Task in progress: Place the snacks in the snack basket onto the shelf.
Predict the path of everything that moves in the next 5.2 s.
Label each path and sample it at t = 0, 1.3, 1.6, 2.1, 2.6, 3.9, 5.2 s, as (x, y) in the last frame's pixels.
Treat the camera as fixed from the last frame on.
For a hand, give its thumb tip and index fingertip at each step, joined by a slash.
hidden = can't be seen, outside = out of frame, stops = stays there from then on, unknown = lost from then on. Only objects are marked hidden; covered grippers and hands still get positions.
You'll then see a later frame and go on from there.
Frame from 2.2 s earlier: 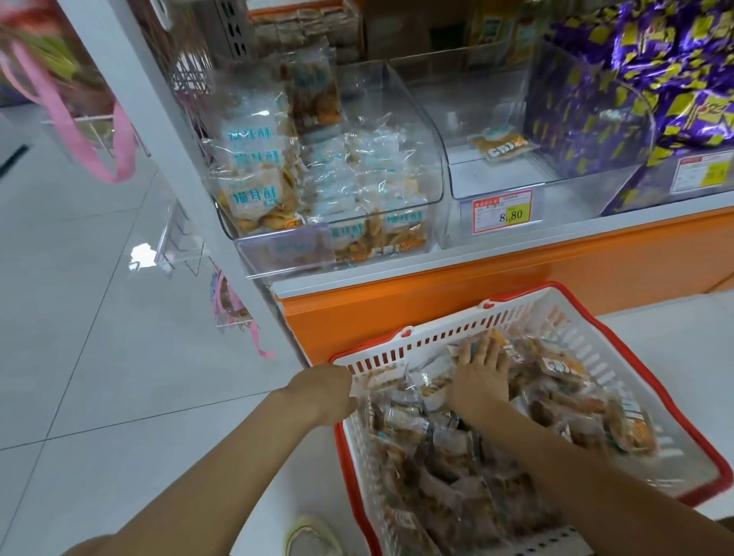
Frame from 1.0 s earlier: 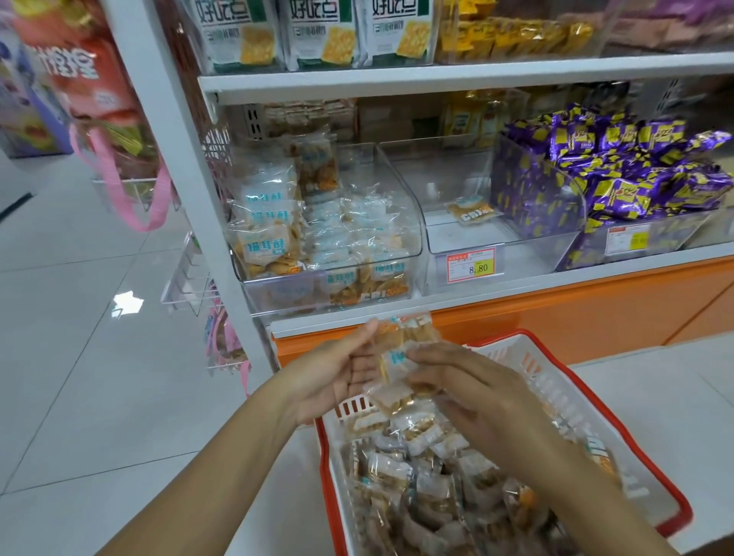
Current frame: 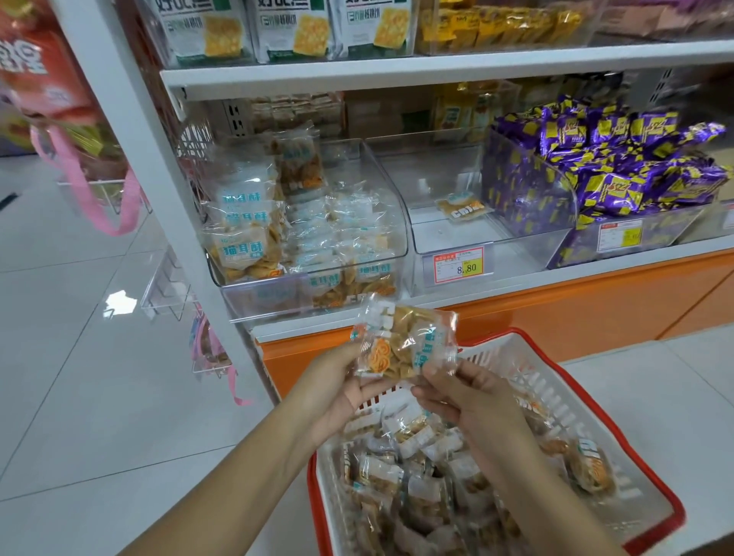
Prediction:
clear snack packet with teal lettering: (415, 342) (316, 170) (304, 162) (301, 171) stops
left hand: (376, 339)/(390, 340) (288, 240)/(291, 257) (284, 239)/(285, 260) (279, 240)/(281, 263) (322, 324)/(304, 350) (334, 438)/(318, 439) (340, 425)/(329, 419)
right hand: (428, 370)/(420, 364) (306, 168)/(332, 160) (301, 168)/(308, 163) (316, 182)/(316, 183) (362, 285)/(387, 302) (438, 442)/(443, 455) (453, 395)/(441, 396)

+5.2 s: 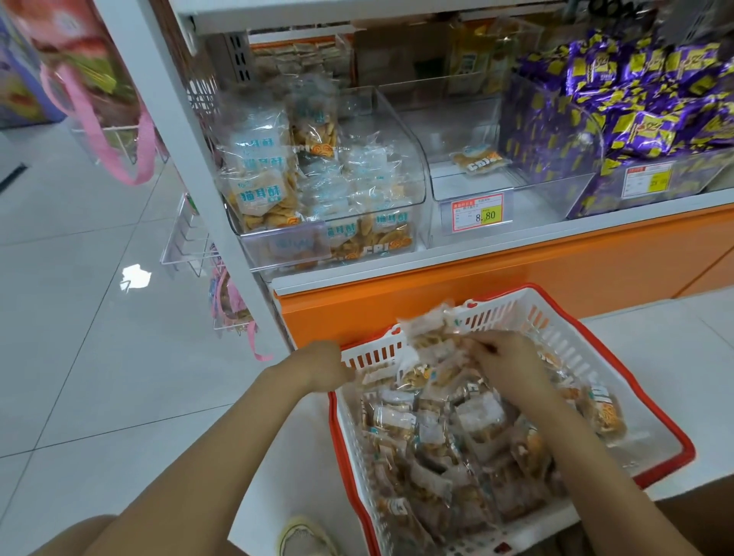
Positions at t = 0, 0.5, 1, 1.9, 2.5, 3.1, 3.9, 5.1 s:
clear snack packet with teal lettering: (434, 335) (458, 298) (445, 292) (433, 294) (443, 277) (425, 305) (341, 146) (313, 129)
clear snack packet with teal lettering: (424, 367) (437, 359) (395, 324) (393, 314) (396, 271) hidden hidden hidden
left hand: (359, 371)/(348, 367) (418, 334)/(419, 366) (395, 319)/(399, 310) (379, 276)/(414, 306) (431, 284)/(411, 270) (407, 276)/(420, 285) (318, 181)/(275, 134) (291, 208)/(272, 147)
right hand: (469, 342)/(457, 344) (489, 306)/(467, 304) (482, 300)/(461, 286) (409, 327)/(409, 313) (449, 291)/(441, 281) (438, 332)/(429, 305) (348, 165)/(349, 147) (325, 148)/(317, 141)

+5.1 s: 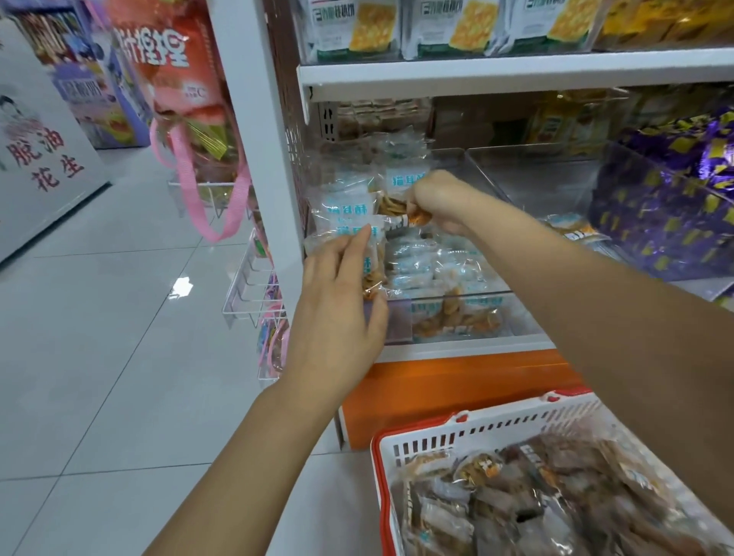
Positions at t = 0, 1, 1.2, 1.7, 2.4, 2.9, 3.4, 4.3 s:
clear snack packet with teal lettering: hidden hidden hidden hidden (441, 538) (493, 454) (499, 450) (520, 435)
left hand: (381, 288)/(370, 221) (406, 398)/(381, 413) (385, 454)/(373, 453) (394, 506)/(382, 496) (392, 507)/(385, 505) (458, 406)/(470, 462) (492, 446)/(496, 430) (497, 425)/(509, 412)
right hand: (412, 214)/(407, 208) (471, 306)/(478, 323) (474, 443)/(474, 446) outside/(422, 501) outside/(446, 545) (486, 475)/(502, 450) (497, 480)/(534, 399) (529, 444)/(549, 434)

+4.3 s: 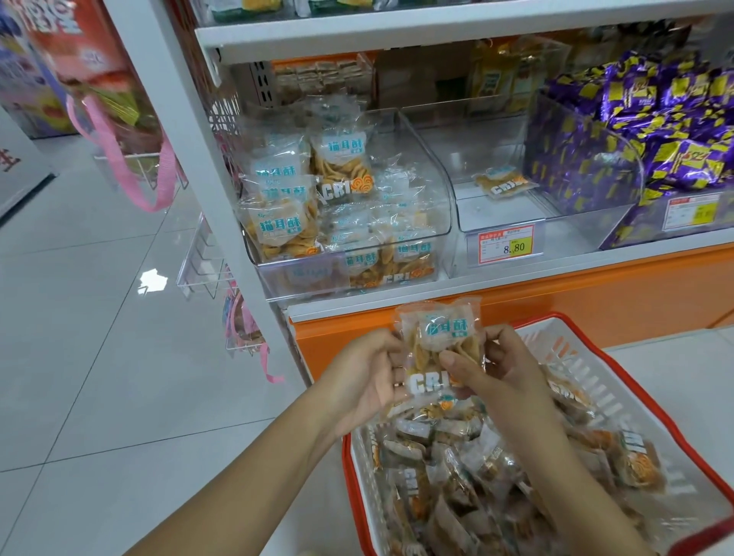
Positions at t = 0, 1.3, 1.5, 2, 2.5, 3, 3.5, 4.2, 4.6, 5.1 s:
clear snack packet with teal lettering: (440, 353) (424, 216) (376, 166) (345, 171) (343, 182) stops
clear snack packet with teal lettering: hidden hidden hidden hidden hidden hidden hidden hidden (491, 461) (514, 455)
left hand: (418, 346)/(436, 339) (332, 220)/(336, 218) (295, 225)/(298, 212) (292, 239)/(293, 216) (295, 234)/(292, 213) (337, 262)/(319, 291) (372, 447)/(364, 429) (373, 440)/(362, 440) (373, 453)/(355, 460) (380, 460)/(360, 466)
right hand: (443, 357)/(463, 349) (419, 244)/(435, 211) (370, 185)/(392, 161) (353, 186)/(363, 150) (353, 191)/(363, 159) (390, 221)/(400, 232) (439, 474)/(435, 472) (470, 472)/(456, 451) (511, 482)/(492, 459) (551, 468)/(537, 474)

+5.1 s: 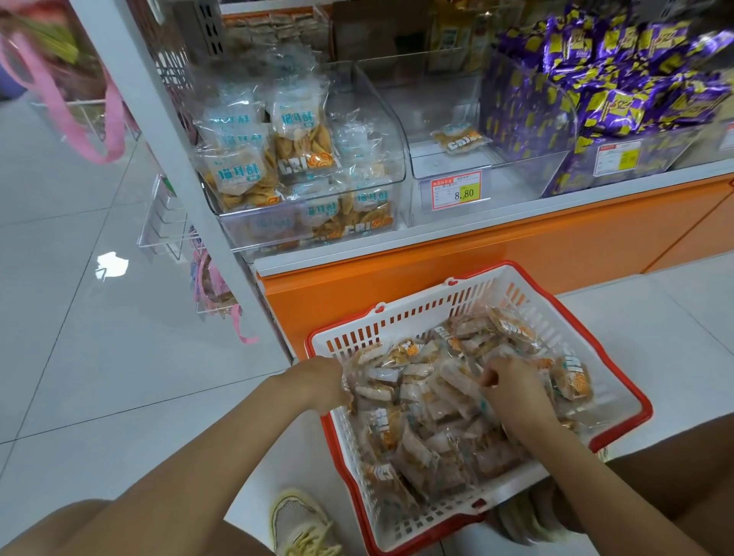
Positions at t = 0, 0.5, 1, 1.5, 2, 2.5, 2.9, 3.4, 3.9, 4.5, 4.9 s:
clear snack packet with teal lettering: (468, 381) (403, 290) (385, 243) (439, 253) (466, 253) (440, 298) (436, 257) (360, 165) (321, 147) (303, 156) (309, 155)
clear snack packet with teal lettering: (450, 393) (376, 321) (358, 284) (379, 275) (389, 258) (417, 275) (428, 227) hidden hidden hidden hidden
left hand: (350, 394)/(332, 401) (366, 279)/(390, 313) (370, 280)/(381, 270) (380, 298)/(390, 272) (389, 270)/(381, 250) (419, 277)/(422, 267) (447, 271)/(427, 222) (347, 137)/(331, 119) (260, 169)/(254, 130) (297, 196)/(274, 117) (308, 176)/(280, 124)
right hand: (499, 388)/(487, 393) (422, 340)/(408, 328) (402, 295)/(387, 225) (439, 270)/(449, 238) (482, 258)/(466, 235) (447, 303)/(447, 267) (451, 248)/(469, 206) (361, 187)/(361, 150) (317, 162)/(327, 137) (297, 174)/(334, 115) (297, 176)/(317, 110)

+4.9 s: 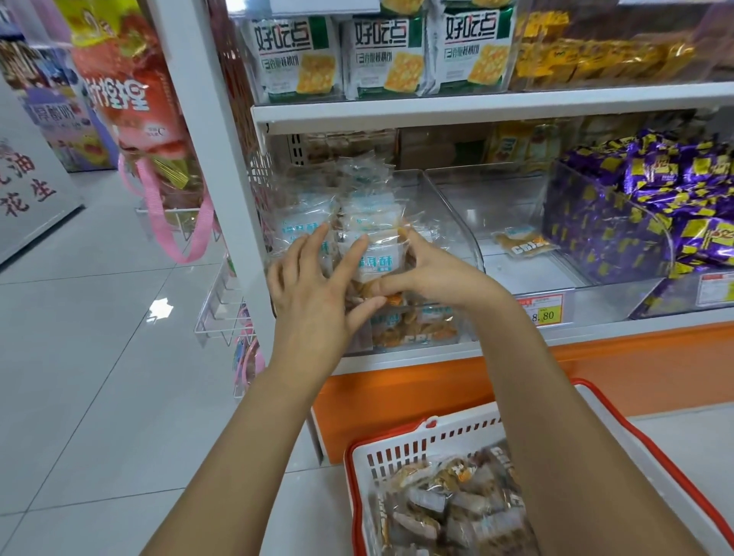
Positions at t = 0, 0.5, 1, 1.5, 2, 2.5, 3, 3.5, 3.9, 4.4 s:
clear snack packet with teal lettering: (378, 266) (376, 283) (373, 273) stops
clear snack packet with teal lettering: hidden hidden hidden hidden hidden hidden (455, 532) outside (463, 437) (526, 392)
left hand: (378, 291)/(355, 238) (365, 309)/(360, 258) (365, 297)/(357, 253) (363, 299)/(348, 251) (370, 502)/(362, 473) (371, 497)/(362, 481) (376, 519)/(362, 501) (375, 531)/(363, 512) (478, 463)/(474, 443) (520, 441)/(531, 423)
right hand: (366, 290)/(389, 221) (373, 305)/(392, 235) (383, 312)/(401, 216) (399, 300)/(409, 232) (459, 500)/(464, 491) (504, 527)/(498, 521) (457, 531)/(464, 532) outside (450, 456)/(447, 433) (527, 430)/(561, 380)

